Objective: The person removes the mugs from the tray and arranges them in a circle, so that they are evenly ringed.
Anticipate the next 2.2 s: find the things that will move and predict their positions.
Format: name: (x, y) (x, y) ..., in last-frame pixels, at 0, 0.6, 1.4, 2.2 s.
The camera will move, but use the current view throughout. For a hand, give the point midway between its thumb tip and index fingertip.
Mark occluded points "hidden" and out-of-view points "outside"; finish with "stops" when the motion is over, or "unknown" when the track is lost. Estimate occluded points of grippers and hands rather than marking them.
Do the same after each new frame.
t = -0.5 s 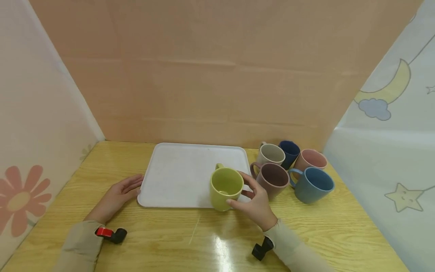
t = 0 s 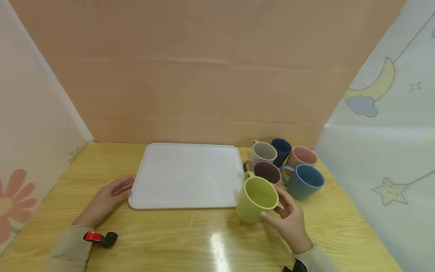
yellow-green mug: (257, 199) (285, 217) (291, 198) hidden
right hand: (271, 201) (301, 221) (306, 201) unknown

